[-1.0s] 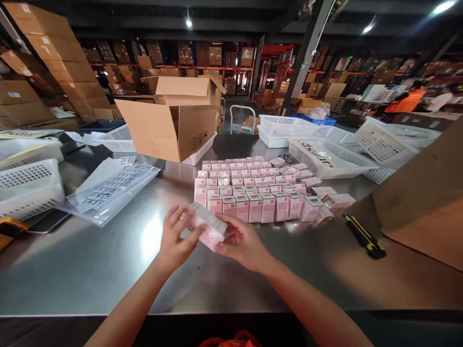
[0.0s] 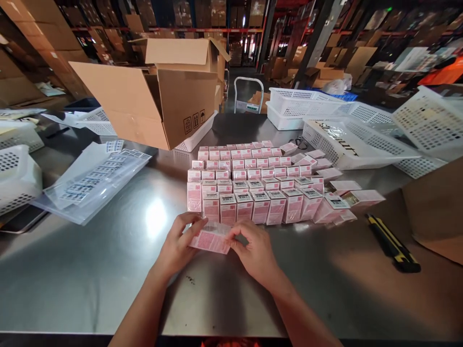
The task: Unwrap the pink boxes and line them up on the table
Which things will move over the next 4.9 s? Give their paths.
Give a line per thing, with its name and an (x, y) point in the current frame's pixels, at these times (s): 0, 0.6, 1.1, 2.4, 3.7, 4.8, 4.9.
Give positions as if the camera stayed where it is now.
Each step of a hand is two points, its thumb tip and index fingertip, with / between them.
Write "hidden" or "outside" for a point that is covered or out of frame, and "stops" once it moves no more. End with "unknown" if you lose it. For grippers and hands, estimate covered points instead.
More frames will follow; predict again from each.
small pink box: (211, 238) (196, 220) (175, 218) stops
small pink box: (211, 207) (211, 207) (211, 211) (222, 213) (207, 226) (197, 245) (192, 263)
clear plastic wrapper: hidden hidden hidden (223, 218) (203, 232) (168, 266) (157, 291)
left hand: (200, 232)/(208, 218) (183, 223)/(181, 207) (159, 214)/(158, 214) (231, 243)/(220, 217) unknown
right hand: (226, 235)/(224, 240) (227, 241)/(231, 242) (212, 221)/(209, 208) (237, 234)/(245, 215) (226, 234)/(222, 232) (201, 265)/(216, 235) (191, 288)/(204, 247)

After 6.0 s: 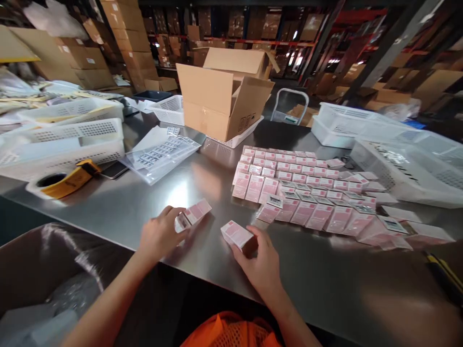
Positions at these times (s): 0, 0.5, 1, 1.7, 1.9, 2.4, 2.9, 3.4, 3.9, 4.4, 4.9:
small pink box: (195, 214) (169, 227) (163, 224) (158, 231) (157, 233) (153, 238) (150, 223) (154, 218) stops
small pink box: (238, 237) (181, 231) (180, 238) (166, 224) (176, 221) (176, 221) (166, 225) (160, 224) (174, 221) stops
small pink box: (270, 209) (270, 209) (270, 209) (270, 209) (270, 209) (270, 209) (270, 209) (270, 209) (270, 209) (270, 211) (262, 204)
left hand: (183, 225)/(183, 212) (160, 248)/(162, 229) (152, 241)/(155, 225) unknown
right hand: (236, 243)/(244, 229) (178, 256)/(180, 230) (198, 244)/(179, 226) (169, 243)/(183, 207) (244, 213)/(248, 190) (254, 213)/(256, 193) (157, 242)/(159, 203) (150, 234)/(159, 208) (169, 245)/(176, 203) (275, 216)/(270, 206) (290, 218)/(290, 201)

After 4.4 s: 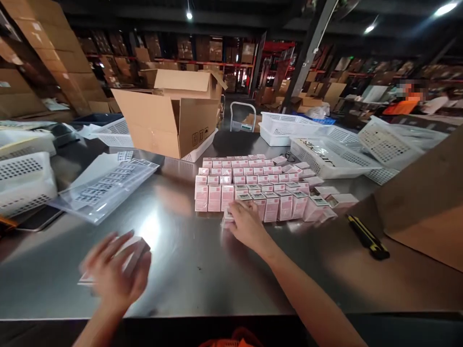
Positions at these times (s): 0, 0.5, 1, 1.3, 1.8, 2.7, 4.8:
small pink box: (230, 216) (222, 210) (224, 218) (221, 216) (207, 217) (204, 237) (134, 247)
clear plastic wrapper: hidden (222, 210) (223, 218) (220, 217) (217, 242) (173, 256) (126, 320)
left hand: (160, 244)/(149, 242) (231, 224)/(220, 205) (221, 227)/(219, 202) (216, 227)/(212, 207) (202, 204)/(201, 198) (181, 250)/(169, 268) (168, 264)/(173, 248)
right hand: (233, 219)/(227, 212) (239, 219)/(239, 203) (238, 222)/(239, 203) (236, 220)/(230, 217) (233, 237)/(231, 247) (202, 256)/(209, 225) (240, 206)/(231, 200)

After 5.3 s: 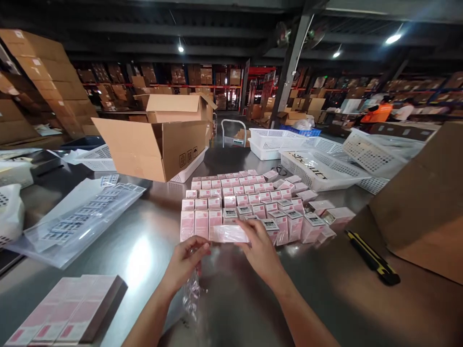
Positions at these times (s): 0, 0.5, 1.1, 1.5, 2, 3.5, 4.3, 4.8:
small pink box: (40, 309) (40, 309) (40, 309) (40, 309) (40, 309) (40, 309) (40, 294) (43, 295)
small pink box: (65, 309) (65, 309) (65, 309) (65, 309) (65, 309) (65, 309) (49, 301) (57, 298)
small pink box: (94, 308) (94, 308) (94, 308) (94, 308) (94, 308) (94, 308) (90, 287) (83, 291)
small pink box: (231, 233) (220, 240) (209, 248) (205, 253) (199, 256) (117, 294) (112, 282) (104, 287)
clear plastic wrapper: (192, 292) (208, 306) (195, 283) (182, 290) (176, 272) hidden hidden hidden
clear plastic wrapper: (231, 233) (220, 240) (209, 248) (208, 257) (189, 269) outside hidden hidden
left hand: (213, 243)/(211, 247) (219, 269)/(215, 240) (199, 255)/(195, 232) (186, 236)/(187, 242) (174, 226)/(170, 245) outside (34, 324)/(42, 305) (29, 331)/(37, 315)
right hand: (240, 236)/(234, 219) (222, 251)/(229, 231) (229, 249)/(224, 254) (231, 275)/(231, 287) (202, 290)/(218, 273) (85, 346)/(110, 300) (78, 325)/(95, 299) (67, 341)/(92, 304)

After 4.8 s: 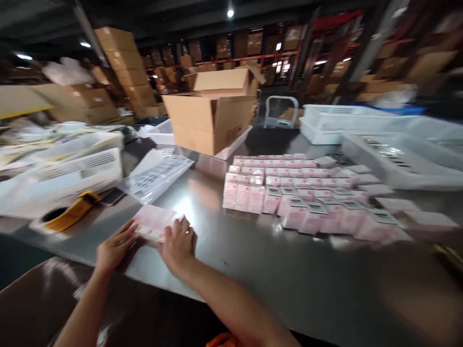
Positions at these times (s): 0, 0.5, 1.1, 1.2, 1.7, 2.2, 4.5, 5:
small pink box: (293, 214) (289, 214) (269, 226) (263, 229) (260, 225) (254, 227) (183, 229) (182, 234)
clear plastic wrapper: hidden hidden (275, 223) (267, 225) (264, 222) (257, 225) hidden hidden
left hand: (138, 235)/(139, 229) (181, 231)/(179, 217) (266, 236)/(265, 218) (260, 235)/(259, 215) (253, 228)/(250, 206) (253, 224)/(248, 204) unknown
right hand: (156, 247)/(166, 232) (303, 211)/(283, 198) (277, 232)/(274, 214) (281, 233)/(291, 205) (276, 234)/(278, 238) (273, 234)/(269, 232) (176, 246)/(183, 222) (175, 265)/(189, 220)

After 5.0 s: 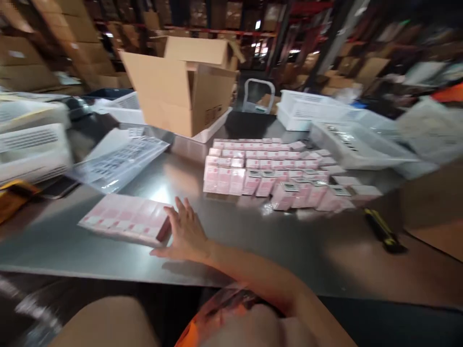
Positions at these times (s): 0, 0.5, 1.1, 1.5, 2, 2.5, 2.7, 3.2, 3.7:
small pink box: (284, 197) (284, 196) (251, 199) (246, 201) (246, 201) (248, 195) (252, 199) (250, 199) (235, 206)
clear plastic wrapper: hidden (248, 251) (252, 222) (249, 222) (249, 228) (253, 226) (258, 228) (256, 227) (225, 221)
right hand: (155, 253)/(168, 206) (300, 199)/(281, 185) (281, 210)/(291, 182) (274, 207)/(272, 198) (275, 207)/(274, 198) (277, 207)/(272, 205) (280, 205)/(274, 196) (286, 209)/(278, 208) (266, 225)/(262, 230)

